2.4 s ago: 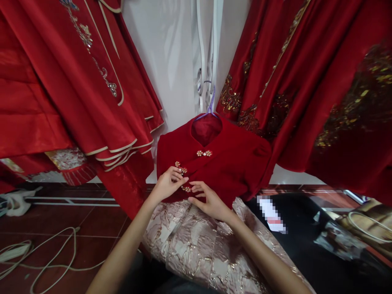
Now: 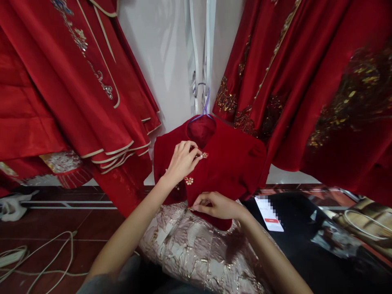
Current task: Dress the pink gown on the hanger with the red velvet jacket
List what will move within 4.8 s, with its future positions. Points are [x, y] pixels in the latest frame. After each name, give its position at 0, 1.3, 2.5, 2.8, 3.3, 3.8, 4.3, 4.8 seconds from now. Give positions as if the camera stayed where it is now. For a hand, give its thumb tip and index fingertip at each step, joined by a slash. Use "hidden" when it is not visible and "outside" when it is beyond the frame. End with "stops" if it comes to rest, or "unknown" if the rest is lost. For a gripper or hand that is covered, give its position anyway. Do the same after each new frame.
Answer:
red velvet jacket: [210, 167] [209, 141] [148, 199] stops
pink brocade gown: [203, 247] [203, 247] [206, 220] [206, 223] [207, 227] [205, 232] [204, 226] [203, 223]
left hand: [201, 157]/[201, 155] [156, 133]/[159, 125] [162, 140]/[164, 140] [162, 173]/[164, 175] [200, 165]/[200, 167] [208, 168]/[207, 172] [195, 149]/[197, 152] [162, 158]/[162, 162]
right hand: [195, 209]/[193, 210] [235, 145]/[252, 131] [262, 138]/[260, 140] [259, 167]/[259, 171] [279, 162]/[276, 162] [266, 145]/[265, 144] [243, 135]/[241, 137] [247, 136]/[247, 137]

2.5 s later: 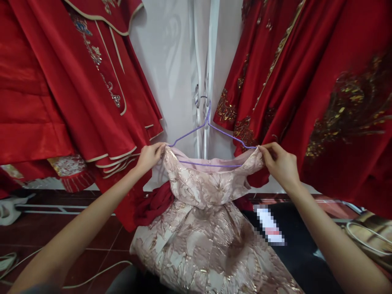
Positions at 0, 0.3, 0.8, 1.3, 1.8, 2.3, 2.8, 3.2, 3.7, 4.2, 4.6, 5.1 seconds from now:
red velvet jacket: [156, 203] [156, 203] [156, 203] [156, 203] [156, 203] [156, 203] [156, 203] [156, 203] [156, 203] [150, 178] [189, 150] [192, 150]
pink brocade gown: [206, 227] [206, 231] [207, 235] [205, 239] [205, 233] [203, 230] [204, 232] [204, 230] [206, 230] [204, 229] stops
left hand: [165, 147]/[167, 147] [163, 179]/[165, 181] [200, 172]/[201, 174] [209, 175]/[208, 179] [197, 156]/[198, 159] [164, 164]/[163, 168] [162, 163]/[162, 166] [164, 153]/[166, 152] [165, 169]/[164, 173] [160, 149]/[161, 150] [190, 125]/[192, 127] [188, 130]/[188, 133]
right hand: [260, 148]/[259, 149] [258, 176]/[259, 180] [277, 171]/[274, 171] [264, 155]/[264, 154] [242, 144]/[241, 146] [246, 145]/[247, 146] [247, 145]/[247, 146] [246, 146]/[246, 147] [244, 148]/[243, 148] [243, 147]/[242, 150] [238, 137]/[235, 155] unknown

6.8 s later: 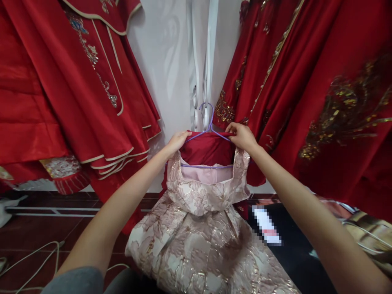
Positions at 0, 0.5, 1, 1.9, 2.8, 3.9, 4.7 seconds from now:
red velvet jacket: [207, 150] [214, 152] [214, 151] [207, 176] stops
left hand: [191, 132]/[194, 137] [190, 132]/[190, 137] [160, 139]/[159, 136] [196, 174]/[196, 167] [204, 172]/[203, 171] [206, 172]/[204, 173] [207, 168]/[207, 166]
right hand: [232, 138]/[226, 133] [264, 149]/[260, 145] [273, 150]/[263, 145] [204, 176]/[208, 167] [207, 171]/[211, 169] [206, 169]/[213, 165] [210, 170]/[211, 160]

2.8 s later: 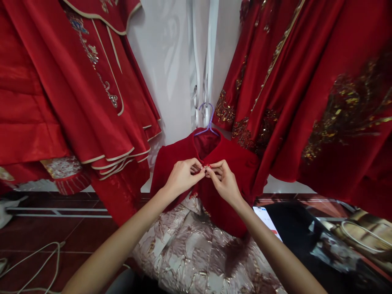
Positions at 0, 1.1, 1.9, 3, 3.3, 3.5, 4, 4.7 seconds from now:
left hand: [205, 171]/[204, 171] [207, 171]/[205, 172] [208, 167]/[208, 166] [200, 173]/[202, 172] [185, 176]/[199, 185] [192, 188]/[196, 190] [178, 187]/[180, 186] [182, 182]/[181, 176]
right hand: [208, 170]/[212, 169] [207, 168]/[214, 164] [211, 169]/[212, 159] [221, 184]/[225, 176] [201, 194]/[199, 189] [201, 191]/[203, 187] [208, 191]/[213, 184] [189, 179]/[188, 174]

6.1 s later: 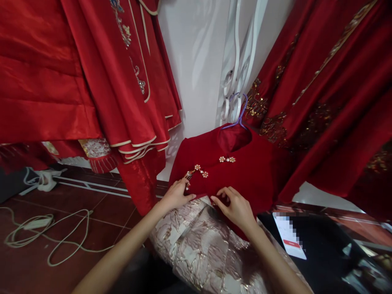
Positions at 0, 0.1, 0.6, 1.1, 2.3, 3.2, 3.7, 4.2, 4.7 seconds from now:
left hand: [194, 196]/[190, 188] [196, 190]/[194, 187] [204, 197]/[207, 190] [203, 194]/[203, 188] [202, 193]/[203, 193] [204, 193]/[205, 191] [198, 187]/[198, 185] [204, 195]/[205, 194] [211, 201]/[208, 199]
right hand: [214, 198]/[220, 198] [212, 203]/[220, 198] [224, 208]/[226, 201] [206, 204]/[209, 199] [212, 196]/[209, 191] [209, 189]/[206, 186] [224, 193]/[220, 189] [212, 200]/[210, 188] [210, 207]/[211, 191]

